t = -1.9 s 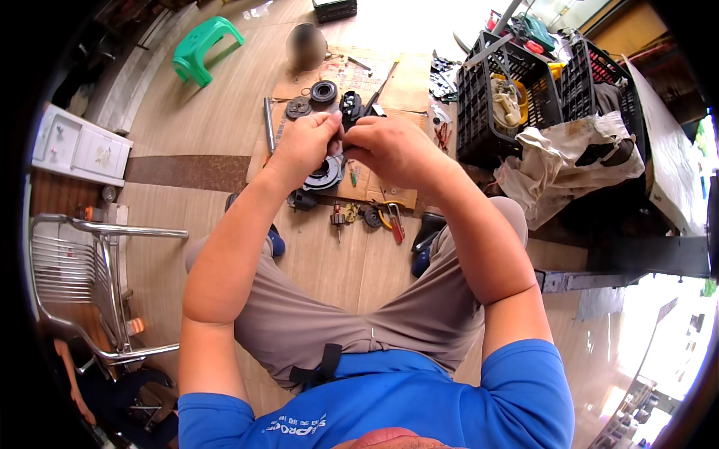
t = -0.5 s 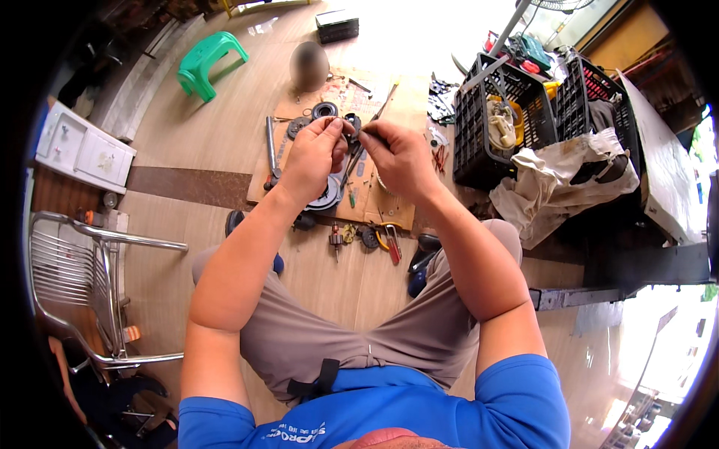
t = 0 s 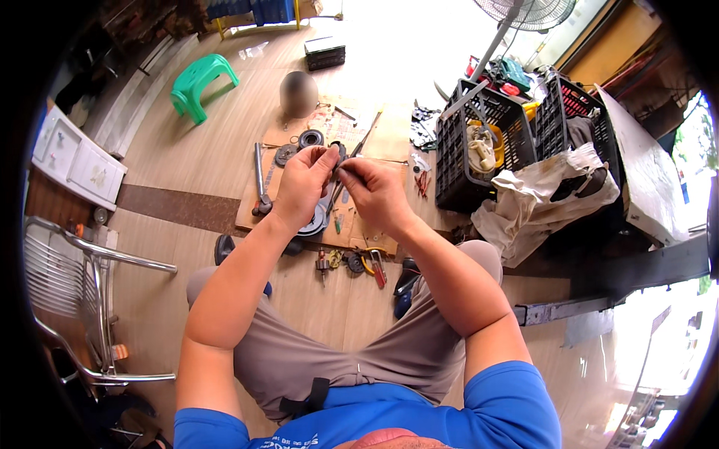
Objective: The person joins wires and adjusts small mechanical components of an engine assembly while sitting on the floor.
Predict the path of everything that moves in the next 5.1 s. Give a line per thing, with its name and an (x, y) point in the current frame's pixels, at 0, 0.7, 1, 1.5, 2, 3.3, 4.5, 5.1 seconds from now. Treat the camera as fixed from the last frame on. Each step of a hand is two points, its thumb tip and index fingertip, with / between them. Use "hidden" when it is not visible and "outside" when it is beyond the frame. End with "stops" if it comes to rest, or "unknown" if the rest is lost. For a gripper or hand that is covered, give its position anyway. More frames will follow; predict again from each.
thin reddish copper wire: (336, 166) (329, 175) (325, 174) (326, 177) hidden (350, 165) (332, 166) hidden
left hand: (333, 149)/(336, 162) (324, 150)/(332, 164) (306, 135)/(320, 147) (294, 126)/(309, 135) (311, 138)/(320, 154) (346, 167)/(347, 179) (329, 146)/(338, 163) (287, 124)/(304, 133)
right hand: (343, 173)/(340, 170) (332, 185)/(332, 178) (333, 183)/(335, 182) (330, 183)/(333, 183) (329, 205)/(333, 198) (359, 167)/(360, 161) (335, 182)/(328, 173) (325, 186)/(325, 184)

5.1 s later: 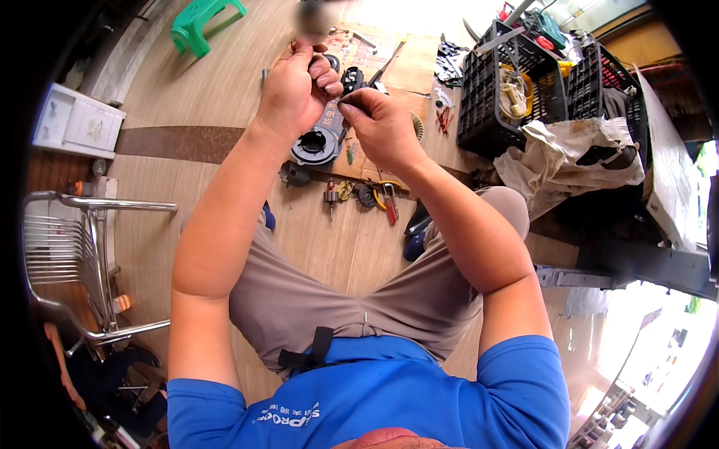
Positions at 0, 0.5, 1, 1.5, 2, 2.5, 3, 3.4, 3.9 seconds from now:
thin reddish copper wire: hidden hidden (366, 96) (374, 95) (375, 103) (376, 110) (369, 122) (354, 172) (358, 165)
left hand: (302, 36)/(322, 46) (329, 50)/(335, 67) (362, 93)/(367, 109) (369, 91)/(365, 117) (388, 117)/(374, 139) (368, 114)/(371, 112) (360, 124)/(358, 121) (339, 180)/(335, 175) (341, 170)/(348, 172)
right hand: (343, 107)/(344, 105) (339, 126)/(349, 122) (369, 100)/(376, 96) (380, 99)/(368, 87) (377, 120)/(377, 109) (381, 116)/(383, 106) (369, 127)/(385, 127) (365, 177)/(369, 171) (385, 173)/(381, 167)

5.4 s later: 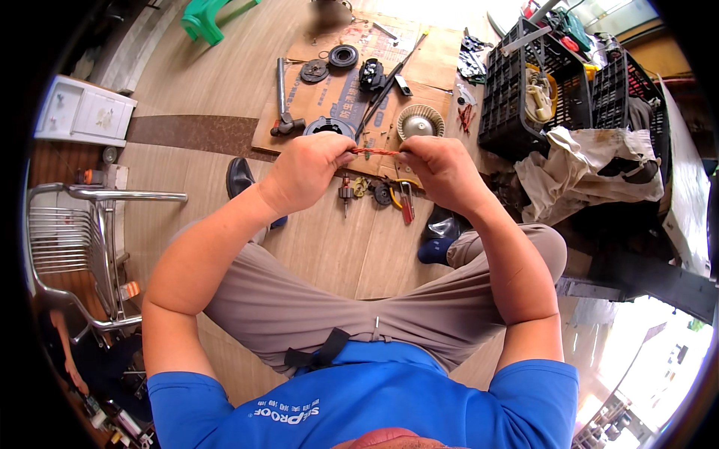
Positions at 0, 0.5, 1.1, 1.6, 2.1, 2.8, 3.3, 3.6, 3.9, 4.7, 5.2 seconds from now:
thin reddish copper wire: (376, 152) (376, 154) (375, 162) (373, 168) (373, 175) (369, 172) (361, 170) (360, 165) (361, 167) (362, 166) (360, 160)
left hand: (350, 157)/(348, 151) (350, 161)/(350, 155) (359, 162)/(359, 160) (353, 173)/(358, 168) (344, 172)/(352, 166) (355, 177)/(360, 171) (352, 168)/(352, 182) (348, 163)/(349, 176) (348, 166)/(351, 174) (355, 158)/(354, 178) (349, 158)/(351, 168)
right hand: (400, 158)/(413, 159) (398, 159)/(408, 157) (391, 171)/(390, 159) (387, 176)/(392, 173) (384, 180)/(381, 183) (380, 181)/(385, 179) (389, 182)/(384, 179) (387, 177)/(382, 173) (389, 177)/(383, 170) (383, 176)/(378, 164) (384, 171)/(381, 164)

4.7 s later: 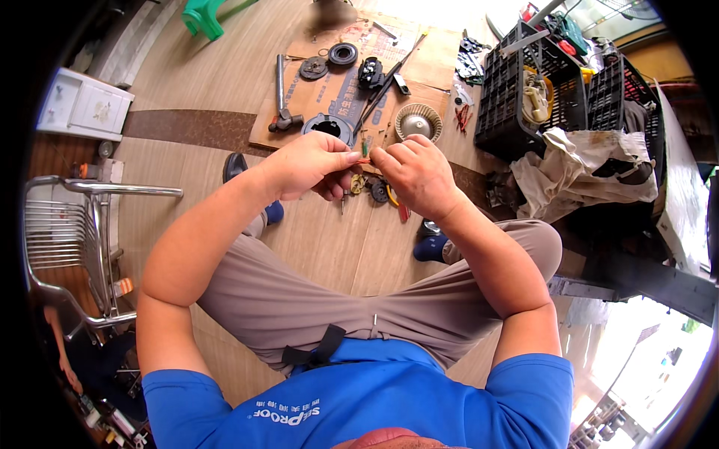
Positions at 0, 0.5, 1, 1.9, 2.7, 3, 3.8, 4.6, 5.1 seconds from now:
thin reddish copper wire: (364, 161) (362, 155) (364, 153) (364, 161) (358, 150) (364, 145) (363, 146) (364, 151) (372, 151)
left hand: (357, 152)/(356, 172) (351, 152)/(352, 163) (353, 150)/(352, 151) (356, 159)/(358, 159) (344, 148)/(347, 153) (333, 142)/(337, 148) (338, 143)/(342, 141) (345, 150)/(354, 144) (357, 156)/(363, 148)
right hand: (384, 171)/(380, 159) (386, 166)/(383, 159) (380, 162)/(383, 161) (385, 168)/(379, 164) (379, 160)/(377, 154) (390, 157)/(394, 146) (384, 153)/(391, 152) (377, 160)/(376, 152) (384, 160)/(384, 155)

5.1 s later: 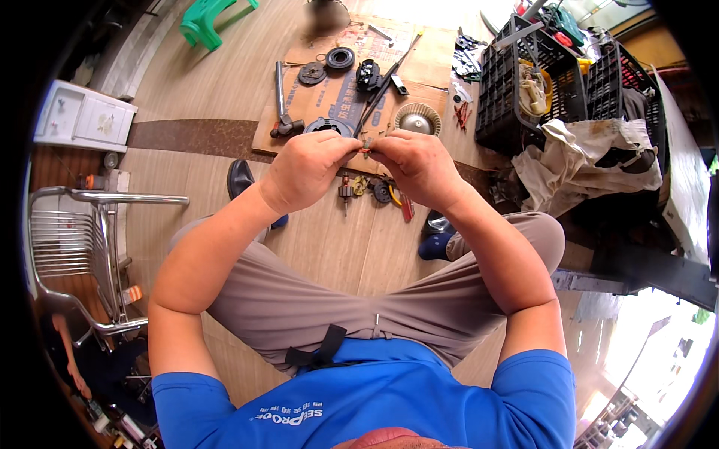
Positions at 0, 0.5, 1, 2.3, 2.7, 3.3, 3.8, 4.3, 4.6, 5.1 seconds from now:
left hand: (350, 155)/(356, 148) (350, 159)/(354, 152) (355, 158)/(354, 159) (338, 157)/(352, 146) (346, 152)/(352, 146) (361, 162)/(363, 162) (361, 156)/(362, 150) (353, 167)/(360, 158) (348, 162)/(354, 155) (349, 169)/(354, 164)

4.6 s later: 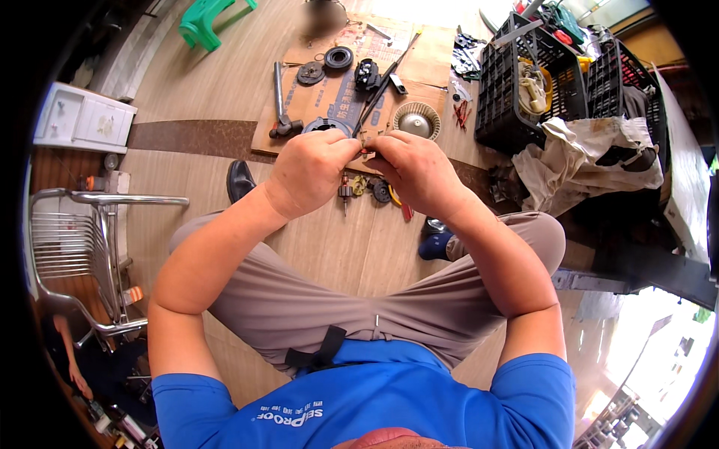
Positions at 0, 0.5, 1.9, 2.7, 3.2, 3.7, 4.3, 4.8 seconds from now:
thin reddish copper wire: (364, 150) (363, 159) (363, 154) (356, 142) (357, 151) (360, 149) (353, 133) (356, 128)
left hand: (346, 162)/(352, 155) (346, 169)/(352, 164) (351, 154)/(351, 153) (346, 152)/(351, 146) (344, 151)/(347, 150) (348, 160)/(354, 157) (338, 140)/(339, 140) (338, 132)/(341, 132)
right hand: (373, 161)/(377, 154) (371, 167)/(379, 167) (387, 158)/(386, 156) (366, 157)/(367, 153) (366, 158)/(375, 156) (369, 145)/(369, 146) (355, 152)/(358, 154) (362, 143)/(364, 146)

